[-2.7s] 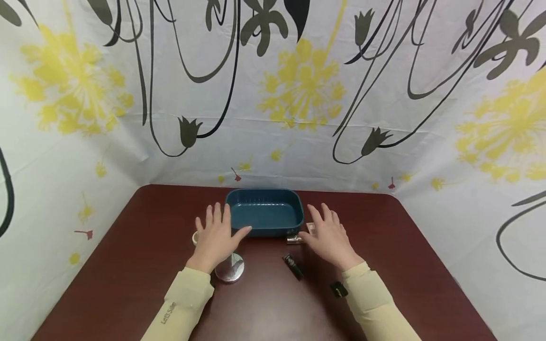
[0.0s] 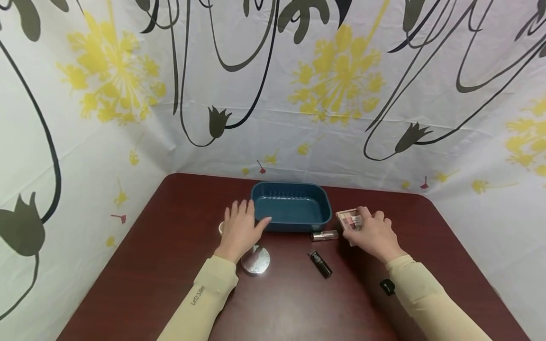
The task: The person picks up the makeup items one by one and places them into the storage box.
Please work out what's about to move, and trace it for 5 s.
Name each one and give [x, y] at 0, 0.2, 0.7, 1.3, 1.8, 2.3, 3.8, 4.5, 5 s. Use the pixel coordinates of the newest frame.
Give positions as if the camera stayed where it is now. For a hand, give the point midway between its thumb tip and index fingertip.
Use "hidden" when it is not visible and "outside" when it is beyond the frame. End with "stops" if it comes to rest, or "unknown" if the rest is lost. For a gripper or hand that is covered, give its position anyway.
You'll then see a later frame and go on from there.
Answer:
eyeshadow palette: [352, 222] [349, 217] [344, 209] [331, 204] [321, 202] [316, 201] [289, 200] [278, 204] [275, 205]
right hand: [357, 220] [354, 217] [349, 211] [333, 206] [325, 203] [321, 201] [296, 200] [283, 203] [279, 201]

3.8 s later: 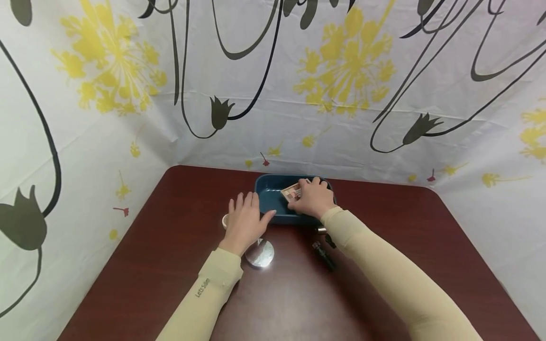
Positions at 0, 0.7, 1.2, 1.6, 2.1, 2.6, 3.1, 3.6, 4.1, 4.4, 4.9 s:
eyeshadow palette: [293, 194] [283, 198] [280, 199] [278, 198] [276, 198] [275, 199] [275, 201] stops
right hand: [300, 195] [288, 197] [284, 195] [281, 194] [279, 195] [280, 194] [283, 192] [281, 189] [281, 190] [285, 190] [289, 195]

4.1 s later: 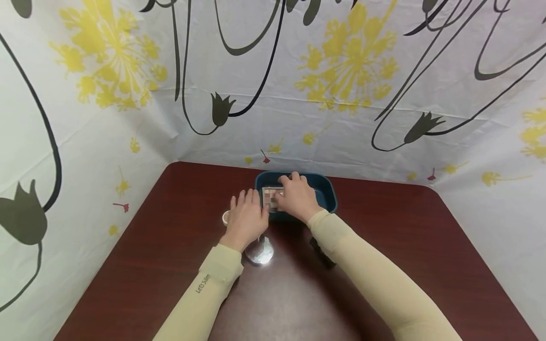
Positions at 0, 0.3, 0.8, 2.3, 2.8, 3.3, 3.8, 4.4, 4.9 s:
right hand: [282, 187] [286, 188] [290, 193] [313, 223] [324, 226] [326, 228] [328, 230] stops

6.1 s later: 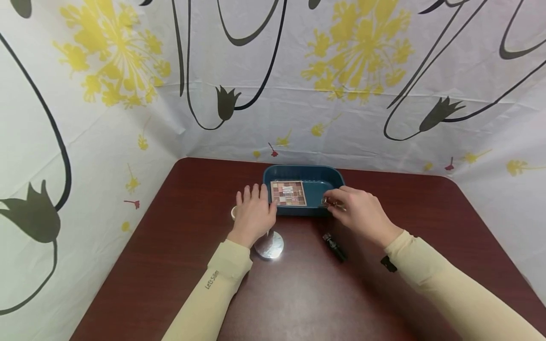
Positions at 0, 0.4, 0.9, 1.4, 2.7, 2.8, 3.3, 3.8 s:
silver lipstick tube: [333, 203] [320, 193] [303, 199] [292, 203] hidden hidden hidden hidden
right hand: [331, 205] [318, 195] [302, 199] [294, 204] [282, 204] [282, 204] [282, 204] [281, 199]

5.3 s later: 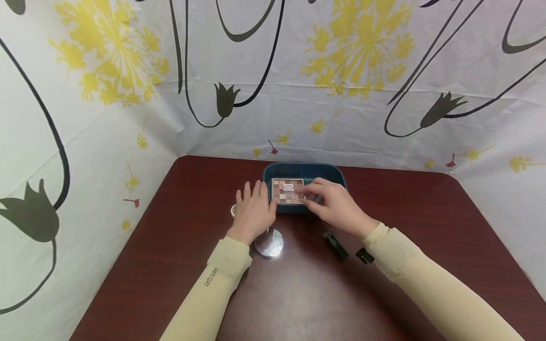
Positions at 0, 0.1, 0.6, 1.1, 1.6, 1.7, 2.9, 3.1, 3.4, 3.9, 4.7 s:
small black cosmetic bottle: [336, 245] [336, 245] [336, 245] [336, 245] [336, 245] [333, 238] [333, 232] [332, 227] [331, 218] [328, 203] [321, 187]
right hand: [305, 199] [307, 200] [317, 212] [331, 224] [334, 235] [335, 238] [334, 233] [333, 228] [332, 221] [328, 208] [322, 191]

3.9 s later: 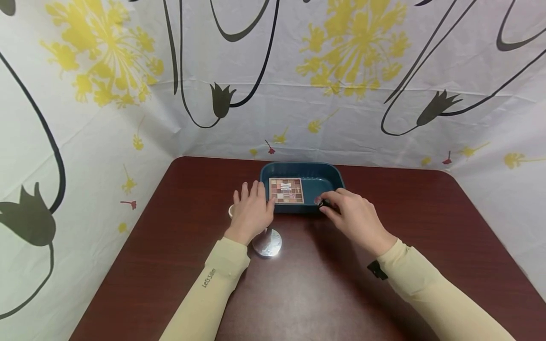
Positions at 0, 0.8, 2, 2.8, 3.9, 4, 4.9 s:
small black cosmetic bottle: [324, 204] [317, 187] [313, 195] [313, 197] [312, 197] [312, 197] hidden
right hand: [325, 207] [319, 191] [314, 198] [315, 203] [316, 205] [316, 205] [310, 197]

